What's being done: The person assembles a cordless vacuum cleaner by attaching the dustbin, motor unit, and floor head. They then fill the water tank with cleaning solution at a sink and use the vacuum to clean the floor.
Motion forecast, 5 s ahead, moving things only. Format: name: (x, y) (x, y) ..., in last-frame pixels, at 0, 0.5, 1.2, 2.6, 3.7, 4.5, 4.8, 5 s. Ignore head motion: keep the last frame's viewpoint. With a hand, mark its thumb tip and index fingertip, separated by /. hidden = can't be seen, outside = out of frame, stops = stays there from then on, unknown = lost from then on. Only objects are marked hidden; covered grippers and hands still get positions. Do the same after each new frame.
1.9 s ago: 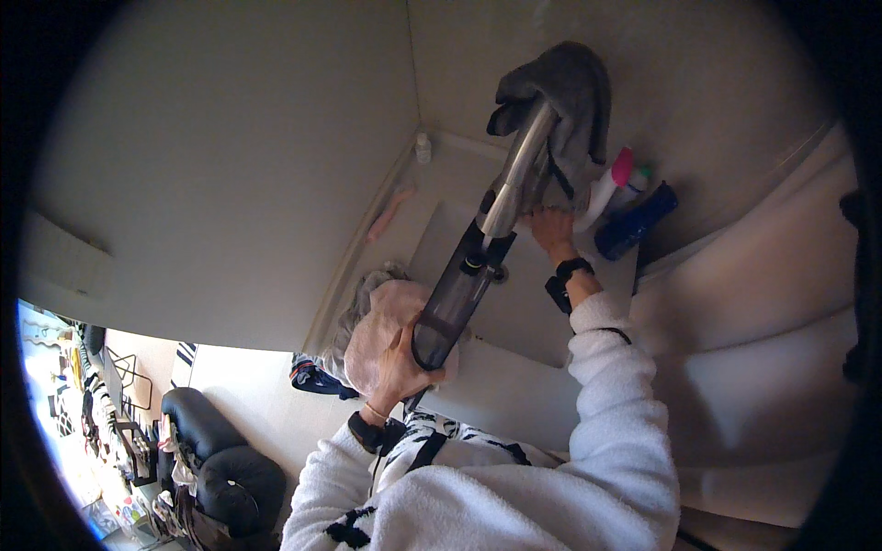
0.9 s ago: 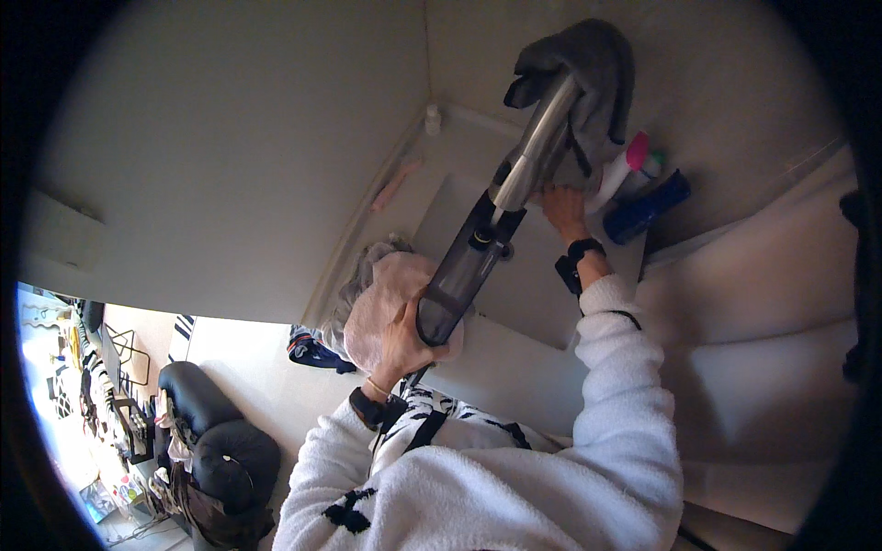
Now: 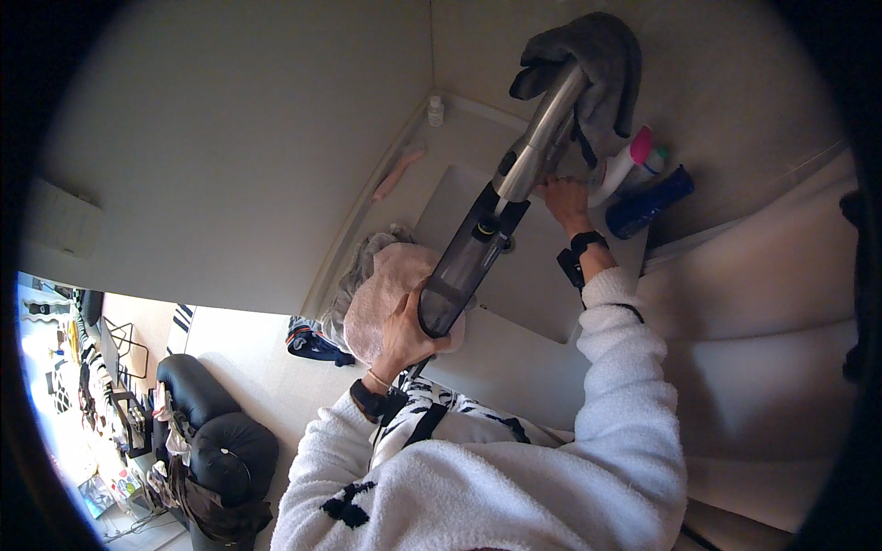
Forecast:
dark translucent water tank: (469, 263) (469, 263) (468, 262) (453, 287) (422, 306) (465, 308) (484, 307) (503, 313)
bottle of blue cleaning solution: hidden hidden hidden hidden hidden (499, 370) (485, 391) (485, 391)
black bottle cap: hidden hidden hidden hidden hidden (519, 341) (508, 392) (509, 392)
thin metal faucet lever: (543, 185) (542, 186) (546, 183) (531, 199) (542, 218) stops
left hand: (446, 335)/(425, 276) (447, 333)/(425, 276) (448, 335)/(424, 273) (437, 349)/(422, 296) (384, 367)/(371, 308) (433, 376)/(421, 329) (452, 377)/(438, 326) (464, 378)/(451, 325)
right hand: (540, 185)/(554, 182) (536, 186)/(554, 180) (538, 183)/(556, 179) (520, 208)/(529, 200) unknown

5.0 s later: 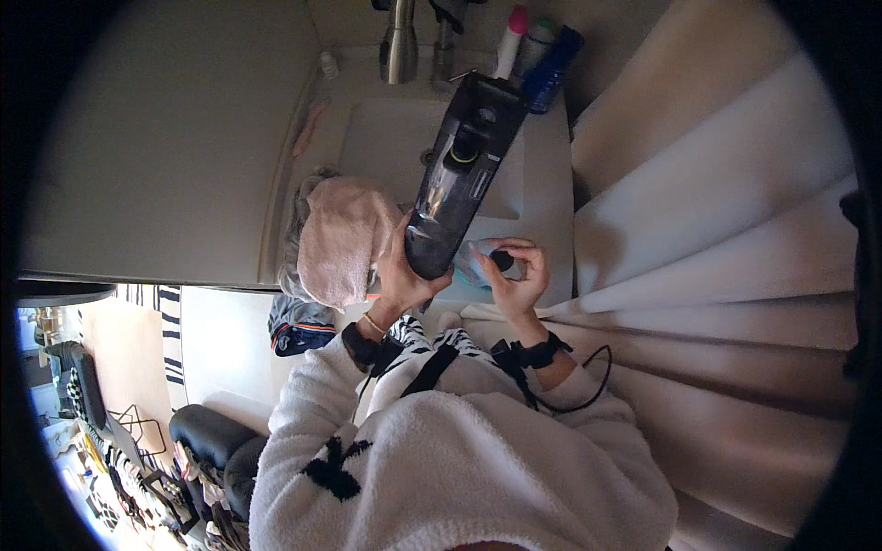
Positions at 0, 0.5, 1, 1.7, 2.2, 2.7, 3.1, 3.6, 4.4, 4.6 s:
dark translucent water tank: (460, 175) (443, 164) (444, 160) (444, 172) (436, 181) (420, 206) (406, 225) (388, 229) (384, 241) (382, 239)
black bottle cap: (502, 259) (494, 246) (484, 250) (484, 253) (490, 258) (496, 267) (492, 264) (482, 265) stops
left hand: (446, 268)/(407, 209) (437, 258)/(400, 205) (436, 254)/(396, 199) (432, 268)/(393, 212) (425, 276)/(382, 219) (416, 305)/(369, 254) (402, 323)/(356, 272) (368, 327)/(328, 269) (356, 331)/(326, 270) (354, 328)/(323, 270)
right hand: (475, 262)/(507, 245) (467, 259)/(500, 224) (466, 270)/(499, 223) (486, 269)/(503, 237) (479, 271)/(508, 236) (475, 275)/(513, 231) (471, 266)/(515, 222) (474, 263)/(529, 231) stops

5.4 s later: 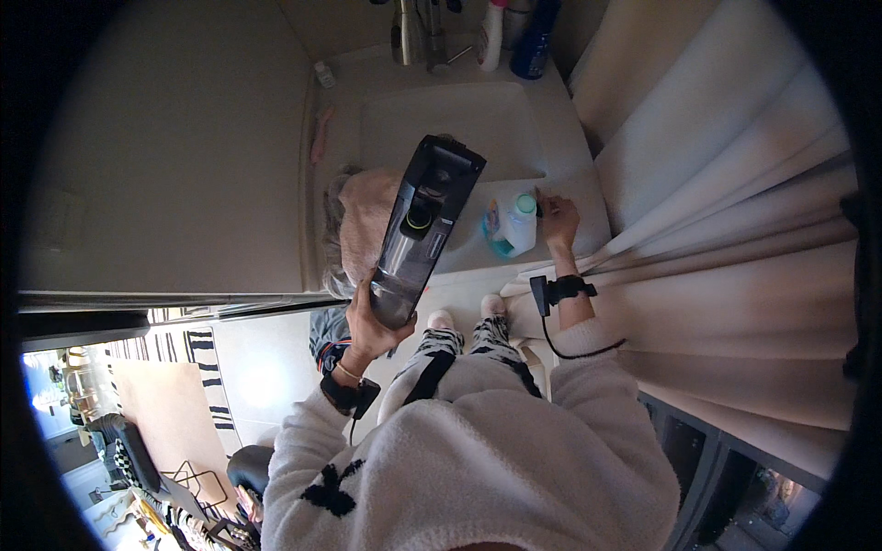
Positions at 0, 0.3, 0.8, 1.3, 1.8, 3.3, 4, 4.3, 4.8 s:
pale green bottle seal: (525, 204) (525, 204) (525, 204) (528, 206) (535, 206) (559, 220) hidden hidden hidden
right hand: (541, 192)/(543, 201) (543, 224)/(556, 216) (516, 223)/(537, 197) (530, 216)/(526, 197) (522, 220)/(531, 206) (561, 209)/(564, 208) (546, 211)/(555, 212) (545, 218)/(551, 214) (537, 235)/(553, 225)

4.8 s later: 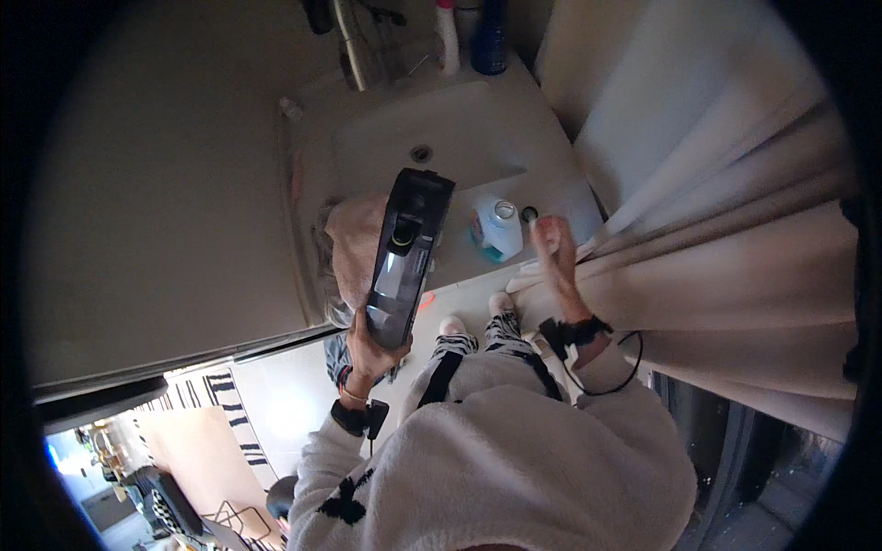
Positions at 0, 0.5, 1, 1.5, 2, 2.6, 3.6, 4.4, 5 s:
dark translucent water tank: (405, 258) (416, 265) (419, 267) (415, 266) (419, 265) (419, 264) (416, 259) (384, 243) (396, 245)
bottle of blue cleaning solution: (498, 231) (501, 220) (500, 212) (505, 207) (512, 204) (510, 204) (505, 218) (480, 220) (480, 220)
black bottle cap: (529, 214) hidden hidden hidden hidden hidden hidden (533, 213) (521, 192)
right hand: (523, 231)/(538, 217) (481, 239)/(502, 197) (492, 226)/(479, 186) (497, 221)/(471, 183) (506, 217)/(475, 179) (508, 218)/(477, 178) (507, 214)/(522, 189) (530, 227)/(540, 200) (523, 205)/(509, 176)

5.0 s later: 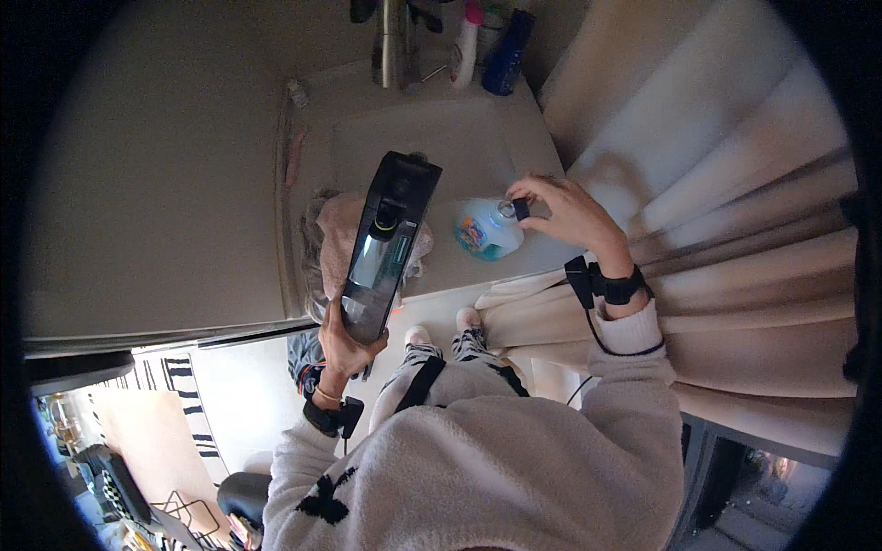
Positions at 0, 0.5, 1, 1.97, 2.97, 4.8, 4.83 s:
dark translucent water tank: (387, 245) (393, 247) (395, 246) (389, 241) (363, 215) (392, 172) (392, 172)
black bottle cap: (521, 209) (502, 209) (506, 210) (498, 213) (485, 216) (600, 161) (600, 161)
left hand: (381, 329)/(344, 287) (384, 334)/(345, 286) (384, 334)/(346, 286) (379, 330)/(340, 281) (378, 318)/(331, 265) (412, 245)/(360, 201) (411, 246)/(359, 203)
right hand: (523, 222)/(514, 192) (505, 221)/(497, 200) (497, 212)/(513, 192) (491, 218)/(501, 191) (475, 220)/(484, 203) (445, 76)/(449, 78) (444, 76)/(449, 77)

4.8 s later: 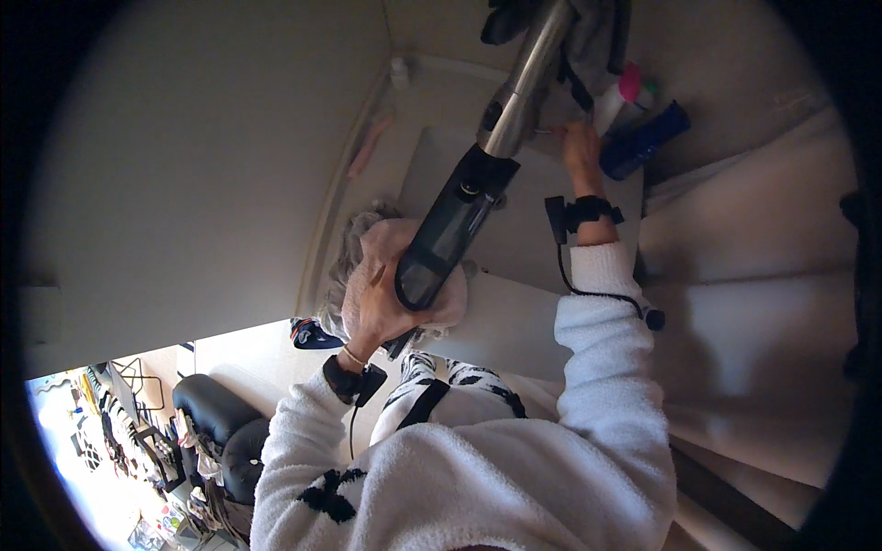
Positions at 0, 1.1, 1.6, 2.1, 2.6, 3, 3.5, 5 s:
dark translucent water tank: (452, 227) (455, 228) (456, 228) (457, 228) (459, 227) (460, 226) (461, 239) (157, 400)
left hand: (437, 311)/(406, 243) (438, 308)/(408, 240) (438, 309)/(408, 243) (438, 309)/(408, 241) (439, 310)/(411, 242) (438, 308)/(409, 242) (436, 325)/(415, 259) (196, 432)/(169, 422)
right hand: (556, 128)/(560, 130) (555, 129)/(560, 131) (554, 128)/(557, 128) (553, 129)/(561, 130) (555, 129)/(563, 130) (556, 131)/(559, 129) (554, 151)/(573, 139) (141, 379)/(135, 381)

